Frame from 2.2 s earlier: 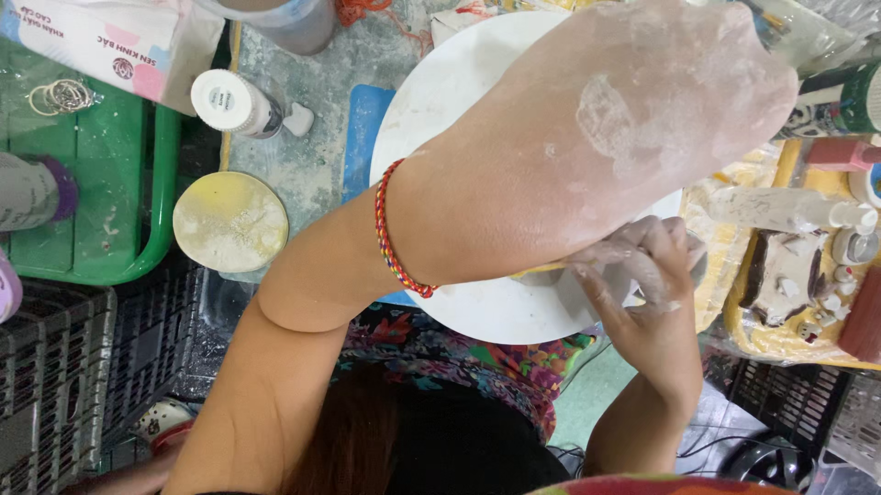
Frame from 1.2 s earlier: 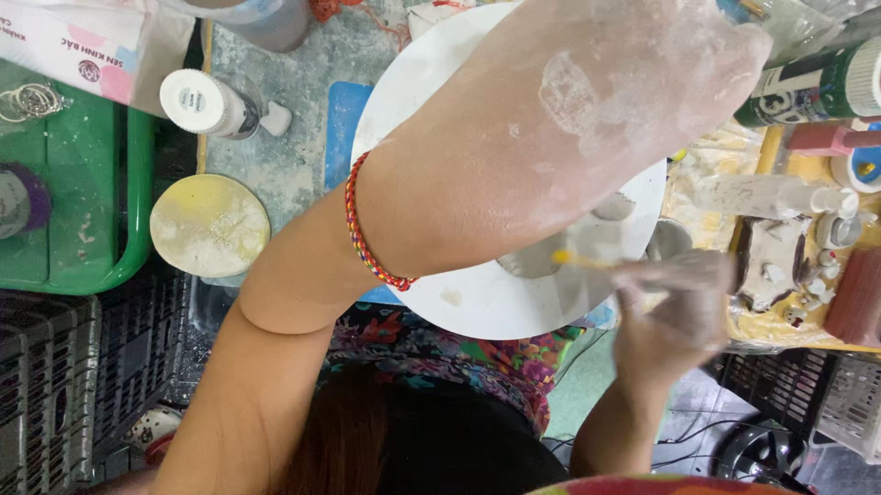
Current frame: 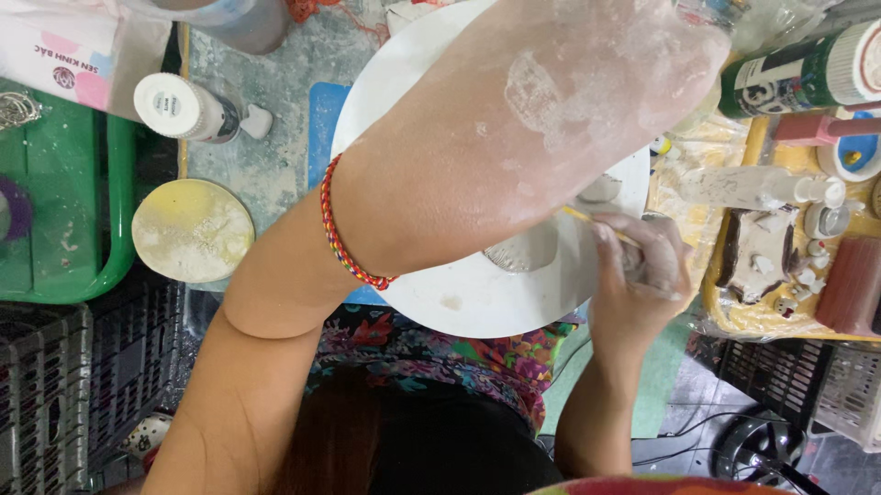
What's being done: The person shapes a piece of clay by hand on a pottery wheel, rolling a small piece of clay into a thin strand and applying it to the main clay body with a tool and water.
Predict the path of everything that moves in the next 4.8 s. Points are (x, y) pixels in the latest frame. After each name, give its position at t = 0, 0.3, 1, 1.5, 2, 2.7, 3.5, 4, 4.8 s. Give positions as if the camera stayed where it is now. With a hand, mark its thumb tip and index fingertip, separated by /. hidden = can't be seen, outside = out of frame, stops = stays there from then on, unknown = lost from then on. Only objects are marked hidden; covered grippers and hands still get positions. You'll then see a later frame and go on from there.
yellow ball-tipped modeling tool: (595, 224) (595, 226) (586, 229) (584, 253) (654, 258) hidden hidden (672, 312) (672, 312)
left hand: (599, 123)/(677, 74) (575, 119)/(686, 61) (618, 119)/(695, 65) (592, 108)/(691, 39) (612, 85)/(757, 5) (693, 371)/(750, 331) (734, 303)/outside unknown
right hand: (598, 223)/(603, 214) (566, 217)/(574, 208) (581, 229)/(587, 226) (587, 257)/(591, 257) (671, 276)/(657, 259) (695, 337)/(708, 281) (773, 297)/(781, 250) (454, 326)/(432, 313) unknown

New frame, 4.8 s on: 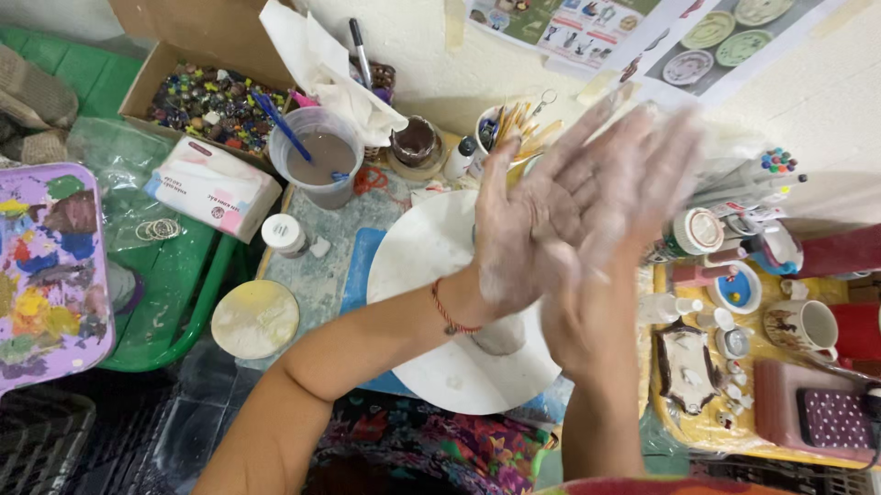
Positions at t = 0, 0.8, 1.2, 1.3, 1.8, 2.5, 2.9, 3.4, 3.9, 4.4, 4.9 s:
small gray clay strand: (562, 224) hidden hidden hidden hidden (571, 262) (580, 266) (573, 257) (565, 246) (518, 251) (548, 236)
left hand: (508, 140)/(606, 116) (503, 160)/(591, 135) (530, 166)/(623, 153) (537, 174)/(622, 159) (532, 177)/(618, 171) (524, 139)/(631, 118) (490, 118)/(560, 87) (502, 124)/(569, 94) (501, 135)/(607, 102) (518, 149)/(629, 109) (544, 161)/(634, 132)
right hand: (546, 226)/(623, 131) (514, 176)/(625, 99) (605, 176)/(577, 109) (603, 193)/(536, 145) (608, 189)/(546, 153) (570, 266)/(589, 251) (586, 279)/(606, 255) (529, 256)/(539, 245) (572, 258)/(603, 248) (524, 329)/(529, 260) (555, 335)/(548, 244)

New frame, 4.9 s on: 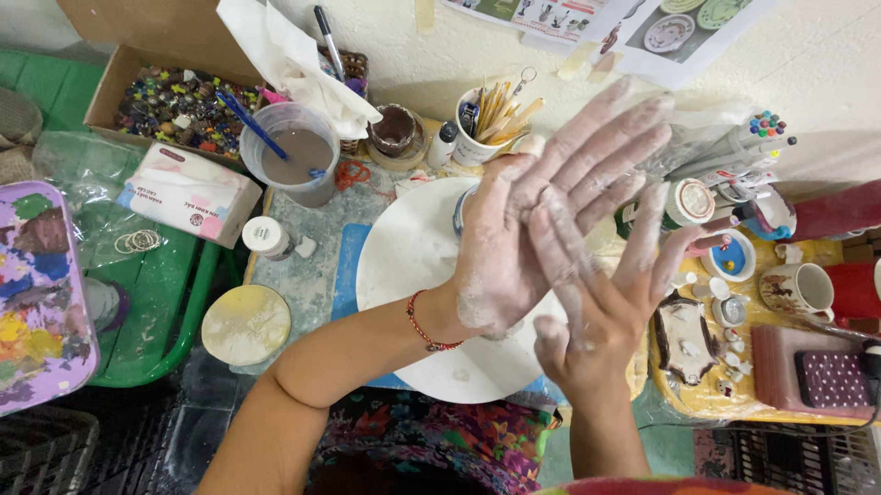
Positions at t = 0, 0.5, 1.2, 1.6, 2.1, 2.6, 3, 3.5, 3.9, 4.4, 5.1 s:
small gray clay strand: (530, 217) hidden hidden hidden hidden hidden hidden hidden (552, 250) (552, 281) (525, 335)
left hand: (518, 138)/(612, 100) (516, 114)/(629, 74) (486, 165)/(564, 146) (464, 156)/(552, 80) (445, 165)/(535, 111) (459, 158)/(538, 92) (474, 173)/(530, 126) (470, 145)/(532, 76) (503, 167)/(571, 125) (515, 179)/(613, 137) (469, 347)/(474, 296)
right hand: (542, 319)/(532, 225) (559, 345)/(535, 231) (541, 107)/(639, 18) (462, 143)/(532, 39) (443, 168)/(499, 61) (656, 118)/(565, 38) (572, 134)/(542, 51) (462, 185)/(556, 73) (676, 151)/(720, 64) (544, 291)/(581, 268) (534, 353)/(546, 342)

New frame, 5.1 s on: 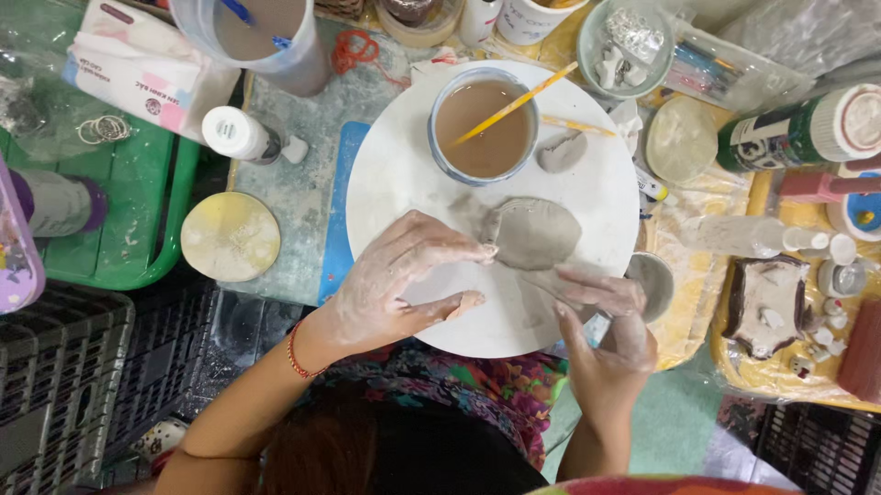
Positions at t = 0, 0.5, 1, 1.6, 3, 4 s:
thin yellow paintbrush: (516, 103) (516, 103) (516, 103) (516, 103) (471, 110) (544, 243)
small gray clay strand: (548, 282) (531, 281) (501, 270) (515, 302) (443, 275) (429, 244)
left hand: (477, 301)/(485, 247) (482, 298)/(491, 231) (477, 296)/(488, 239) (483, 320)/(505, 290) (437, 272)/(451, 262) (405, 209)/(475, 170)
right hand: (556, 303)/(572, 293) (529, 290)/(554, 257) (511, 292)/(519, 270) (497, 325)/(519, 302) (512, 83)/(548, 56) (587, 244)/(576, 238)

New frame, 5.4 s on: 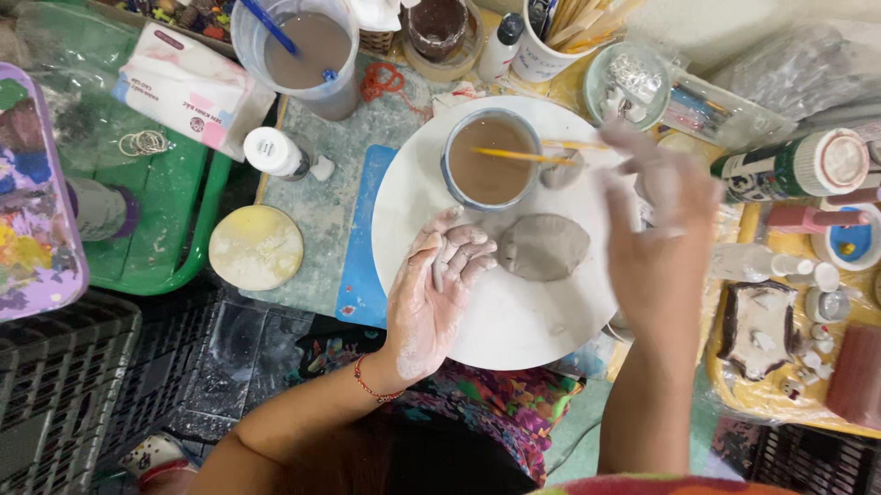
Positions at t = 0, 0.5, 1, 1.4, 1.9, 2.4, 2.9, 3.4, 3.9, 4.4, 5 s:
yellow ball-tipped modeling tool: (578, 144) (594, 143) (593, 188) (535, 193) (580, 225) (558, 325) (543, 315) (535, 311) (545, 316) (553, 332) (546, 319)
small gray clay strand: (439, 268) (437, 267) (436, 265) (436, 268) (443, 268) (467, 287) (480, 300) (482, 311) (486, 307) (490, 306) (492, 302)
left hand: (429, 244)/(455, 213) (429, 244)/(456, 203) (425, 241)/(455, 216) (421, 240)/(460, 232) (429, 241)/(473, 206) (457, 255)/(512, 198) (473, 275)/(529, 204) (473, 279)/(536, 210) (482, 277)/(547, 217) (488, 277)/(550, 213) (490, 263)/(556, 208)
right hand: (599, 181)/(611, 137) (627, 170)/(639, 159) (650, 212)/(652, 206) (564, 213)/(578, 201) (623, 246)/(640, 248) (579, 322)/(588, 322) (568, 323)/(578, 318) (563, 323)/(569, 321) (568, 324)/(575, 322) (575, 341)/(583, 341) (567, 323)/(578, 323)

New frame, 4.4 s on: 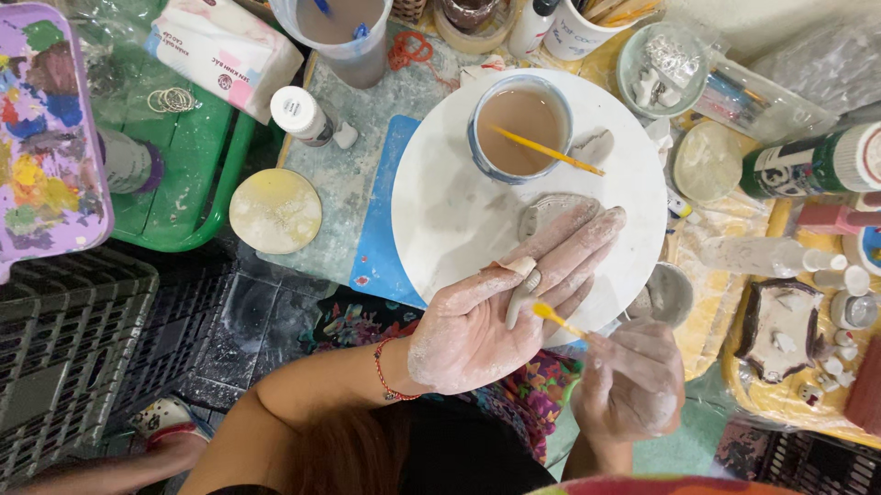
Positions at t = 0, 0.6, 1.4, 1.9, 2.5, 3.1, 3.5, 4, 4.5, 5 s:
yellow ball-tipped modeling tool: (578, 331) (571, 318) (575, 330) (569, 339) (563, 335) (598, 337) (595, 332) (702, 271) (661, 215) (661, 215)
small gray clay strand: (520, 298) (524, 294) (523, 285) (525, 280) (525, 285) (533, 304) (533, 305) (485, 264) (506, 278) (543, 292)
left hand: (524, 268)/(590, 209) (527, 254)/(598, 204) (524, 240)/(594, 186) (528, 235)/(602, 184) (527, 241)/(598, 186) (536, 275)/(603, 202) (535, 280)/(597, 201) (481, 228)/(526, 171) (478, 246)/(554, 212) (472, 281)/(561, 234)
right hand: (598, 343)/(607, 343) (591, 324)/(602, 325) (593, 333)/(602, 336) (585, 341)/(602, 347) (583, 341)/(592, 343) (618, 351)/(630, 348) (616, 345)/(626, 344) (698, 307)/(709, 297) (575, 306)/(599, 295) (528, 315)/(567, 307)

